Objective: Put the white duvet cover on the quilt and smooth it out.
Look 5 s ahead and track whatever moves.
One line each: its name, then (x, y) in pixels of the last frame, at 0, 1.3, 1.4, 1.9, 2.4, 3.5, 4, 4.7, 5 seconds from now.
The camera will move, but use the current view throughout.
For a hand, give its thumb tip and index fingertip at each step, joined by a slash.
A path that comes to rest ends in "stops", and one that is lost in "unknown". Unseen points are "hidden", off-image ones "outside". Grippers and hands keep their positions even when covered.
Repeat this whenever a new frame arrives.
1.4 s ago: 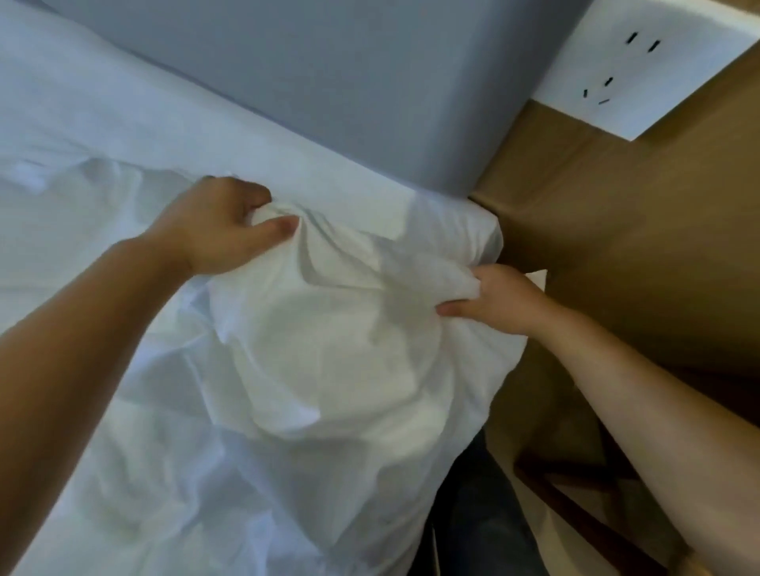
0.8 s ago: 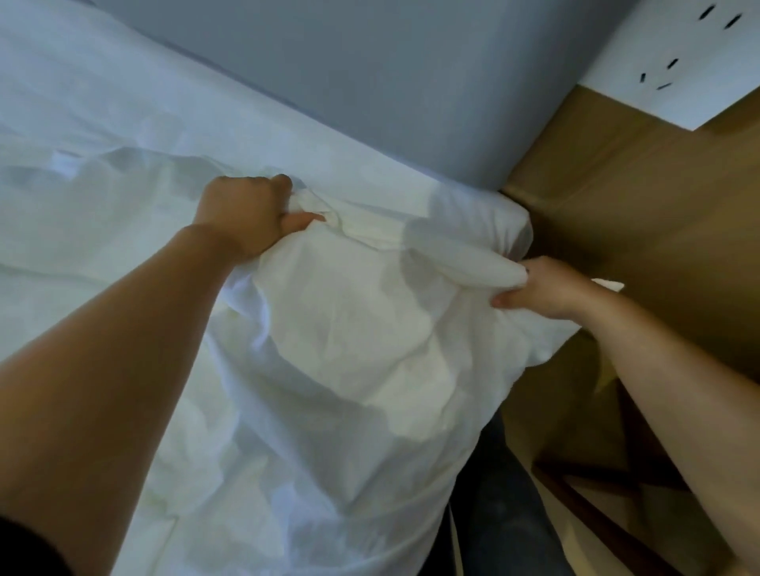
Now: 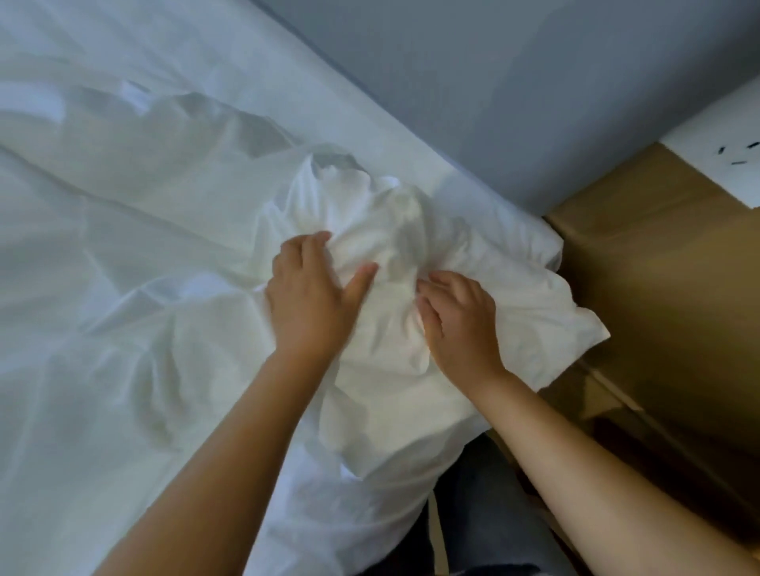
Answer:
white duvet cover with quilt inside: (261, 321) (202, 337) (208, 334) (176, 303) (157, 299) (104, 301) (129, 245) (137, 250) (166, 278)
left hand: (366, 262)/(323, 242) (186, 239)/(169, 269) (176, 268)/(167, 285) (267, 210)/(265, 235) (237, 188)/(234, 214) (190, 210)/(145, 229) (239, 192)/(129, 165) (202, 187)/(146, 175) (154, 299)/(130, 304)
right hand: (415, 299)/(417, 288) (303, 263)/(369, 207) (292, 274)/(345, 234) (308, 189)/(322, 176) (263, 199)/(284, 186) (216, 210)/(250, 173) (240, 93)/(241, 97) (290, 111)/(300, 85) (194, 244)/(177, 214)

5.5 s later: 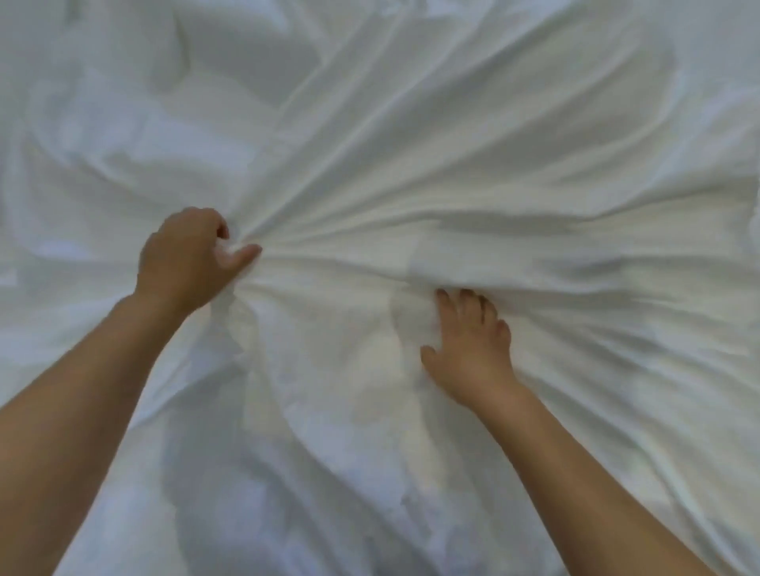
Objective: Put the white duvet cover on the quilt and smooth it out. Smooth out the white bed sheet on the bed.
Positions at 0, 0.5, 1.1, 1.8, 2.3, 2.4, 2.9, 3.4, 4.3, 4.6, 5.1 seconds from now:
white duvet cover with quilt inside: (368, 285) (178, 285) (29, 249) outside outside outside outside outside (160, 9) stops
left hand: (249, 238)/(215, 238) (144, 300)/(133, 313) outside outside outside outside outside outside outside outside outside
right hand: (421, 335)/(441, 278) (179, 367)/(191, 302) outside/(2, 259) outside outside outside outside outside outside outside outside

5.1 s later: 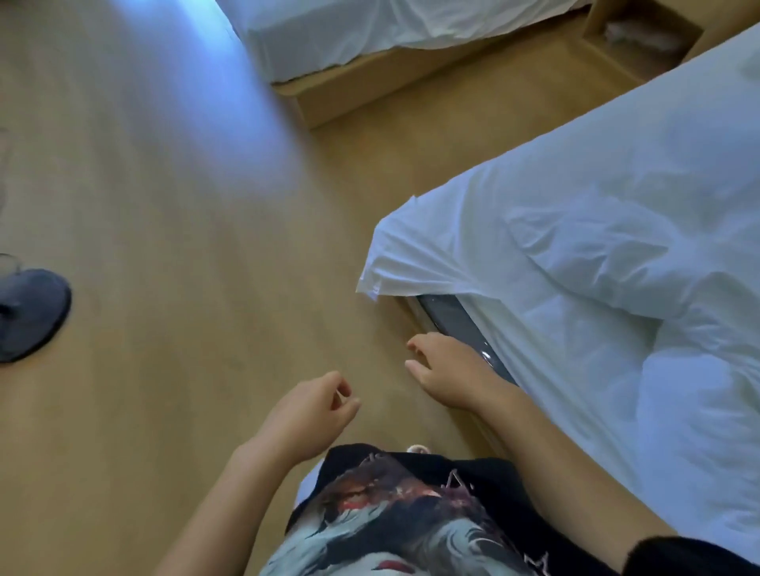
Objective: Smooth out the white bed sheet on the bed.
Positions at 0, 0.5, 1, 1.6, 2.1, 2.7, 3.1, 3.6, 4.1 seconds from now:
white duvet cover with quilt inside: (665, 238) (665, 238) (665, 238) (665, 238) (665, 238) (665, 238) outside outside outside
left hand: (361, 393)/(352, 393) (328, 145)/(325, 148) (426, 22)/(423, 28) outside outside outside outside outside outside
right hand: (406, 357)/(407, 339) (373, 147)/(378, 152) (455, 32)/(460, 43) outside outside outside outside outside outside

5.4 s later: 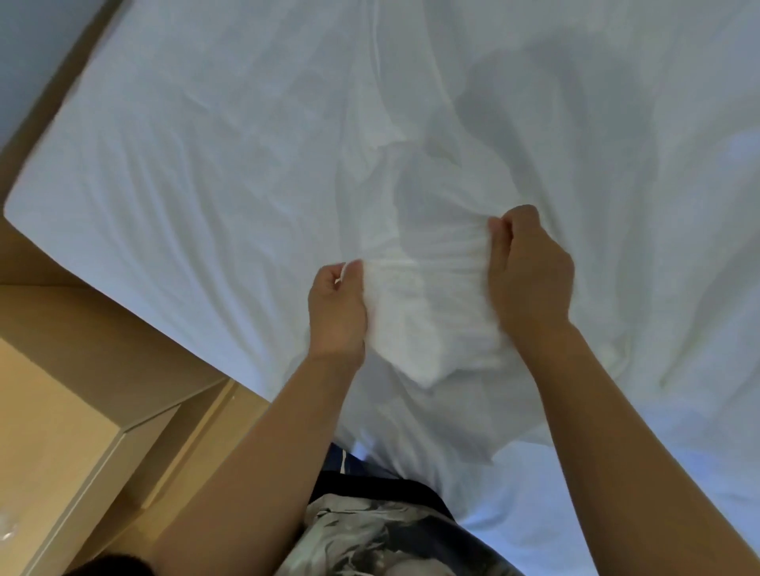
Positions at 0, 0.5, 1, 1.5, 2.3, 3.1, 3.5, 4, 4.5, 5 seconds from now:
white duvet cover with quilt inside: (534, 226) (541, 232) (547, 222) (560, 202) (576, 200) outside outside (733, 136) (745, 116) (759, 123)
left hand: (354, 261)/(365, 270) (370, 321)/(361, 311) (356, 274)/(375, 290) (378, 246)/(403, 266) (355, 268)/(345, 255) (193, 86)/(154, 72) outside outside (265, 108)/(319, 111) (238, 70)/(304, 111)
right hand: (500, 213)/(504, 233) (423, 280)/(444, 274) (407, 314)/(437, 275) (401, 270)/(421, 300) (433, 299)/(425, 274) unknown

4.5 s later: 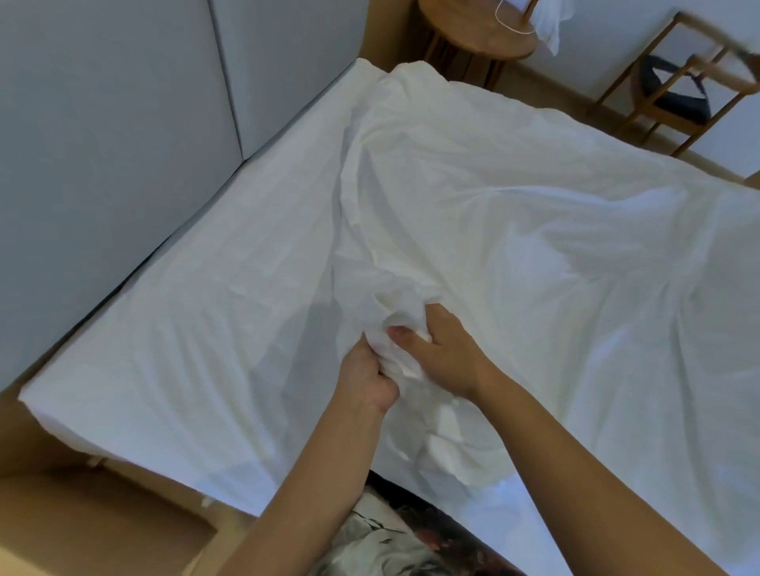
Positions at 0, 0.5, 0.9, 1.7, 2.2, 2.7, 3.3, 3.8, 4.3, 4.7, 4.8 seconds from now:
white duvet cover with quilt inside: (546, 285) (543, 285) (544, 281) (519, 281) (522, 283) (524, 284) (507, 278) (504, 282) (500, 282) (491, 283) (491, 284)
left hand: (384, 319)/(403, 317) (368, 303)/(378, 312) (387, 329)/(400, 325) (399, 335)/(412, 337) (392, 331)/(411, 340) (394, 328)/(421, 343) (355, 319)/(341, 330) (388, 320)/(397, 349) (373, 308)/(389, 309) (366, 318)/(388, 332) (371, 329)/(396, 343)
right hand: (386, 317)/(386, 332) (457, 348)/(469, 374) (409, 333)/(418, 317) (419, 338)/(434, 359) (434, 315)/(448, 332) (399, 345)/(407, 352) (415, 307)/(415, 319) (406, 308)/(417, 321) (410, 313)/(417, 308) (390, 341)/(391, 337) (379, 339)/(390, 343)

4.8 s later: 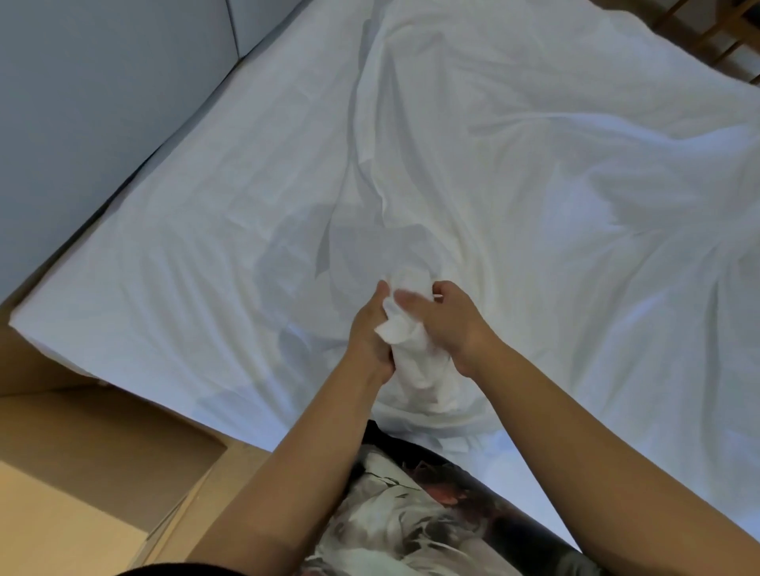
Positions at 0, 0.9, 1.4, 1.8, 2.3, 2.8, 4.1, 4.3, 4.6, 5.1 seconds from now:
white duvet cover with quilt inside: (540, 238) (437, 328) (419, 347) (417, 324) (423, 317) (418, 294) (392, 291) (389, 293) (404, 300) (274, 328)
left hand: (388, 279)/(416, 298) (367, 339)/(385, 361) (337, 320)/(362, 342) (333, 309)/(349, 331) (336, 275)/(336, 306) (313, 270)/(325, 294) (321, 278)/(313, 290) (314, 306)/(304, 326) (340, 315)/(342, 320) (147, 366)/(149, 328)
right hand: (398, 293)/(409, 298) (358, 398)/(361, 374) (372, 362)/(381, 373) (353, 353)/(374, 354) (344, 336)/(368, 351) (294, 364)/(353, 315) (337, 336)/(346, 330) (332, 342)/(342, 332) (328, 353)/(339, 333) (128, 426)/(181, 300)

